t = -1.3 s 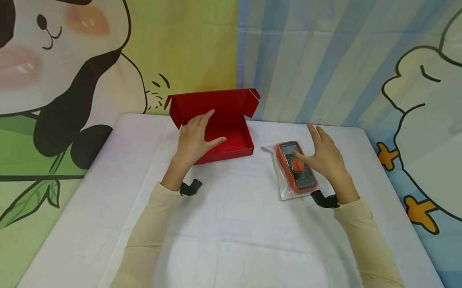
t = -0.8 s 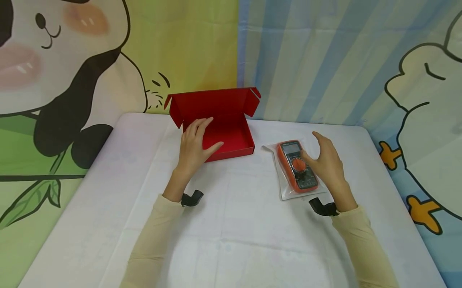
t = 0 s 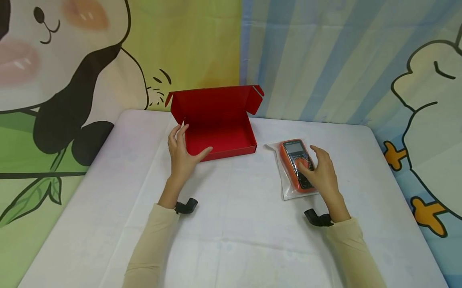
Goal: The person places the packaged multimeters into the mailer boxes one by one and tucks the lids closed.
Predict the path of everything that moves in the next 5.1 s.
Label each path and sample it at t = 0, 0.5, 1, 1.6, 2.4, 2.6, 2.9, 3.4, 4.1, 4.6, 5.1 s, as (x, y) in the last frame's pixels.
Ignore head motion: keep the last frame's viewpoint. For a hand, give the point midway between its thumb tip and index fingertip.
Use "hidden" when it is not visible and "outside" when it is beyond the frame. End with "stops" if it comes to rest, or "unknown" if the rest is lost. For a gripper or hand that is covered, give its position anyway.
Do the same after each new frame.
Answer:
orange multimeter in plastic bag: (297, 166) (297, 166) (296, 165) (296, 165) (298, 162) (295, 160) (287, 159) (274, 156) (261, 151) (257, 146) (251, 141)
left hand: (197, 136) (194, 143) (193, 146) stops
right hand: (304, 155) (299, 161) (296, 156) (297, 158) (298, 155) (296, 153) (287, 151) (272, 150) (259, 146) (253, 141) (247, 139)

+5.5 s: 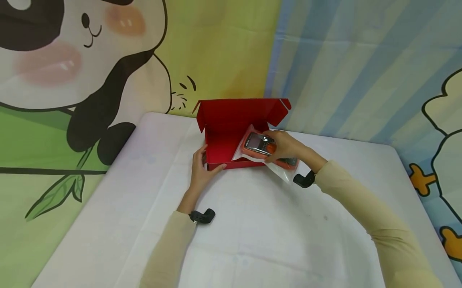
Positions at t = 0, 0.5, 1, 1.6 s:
orange multimeter in plastic bag: (269, 150) (261, 146) (251, 144) (240, 143)
right hand: (262, 148) (254, 145) (243, 144) (232, 142)

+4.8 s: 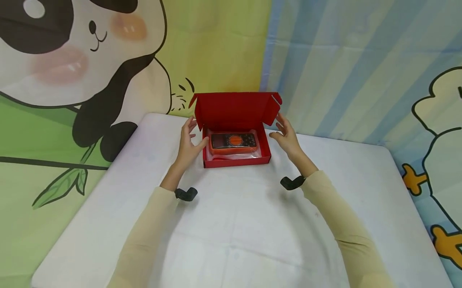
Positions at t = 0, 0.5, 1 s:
left hand: (198, 126) (198, 115) (199, 112)
right hand: (274, 122) (275, 107) (271, 108)

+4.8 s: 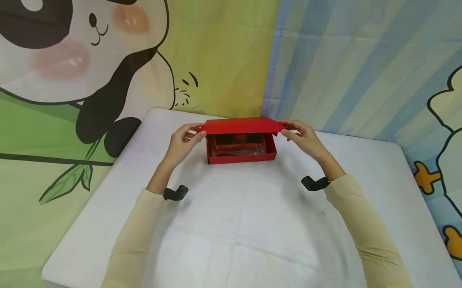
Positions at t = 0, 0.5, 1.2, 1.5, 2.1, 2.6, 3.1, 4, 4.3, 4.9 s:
left hand: (202, 129) (203, 135) (203, 144) (205, 148) (206, 158) (207, 162) stops
right hand: (280, 126) (279, 131) (280, 140) (279, 145) (279, 154) (277, 159) stops

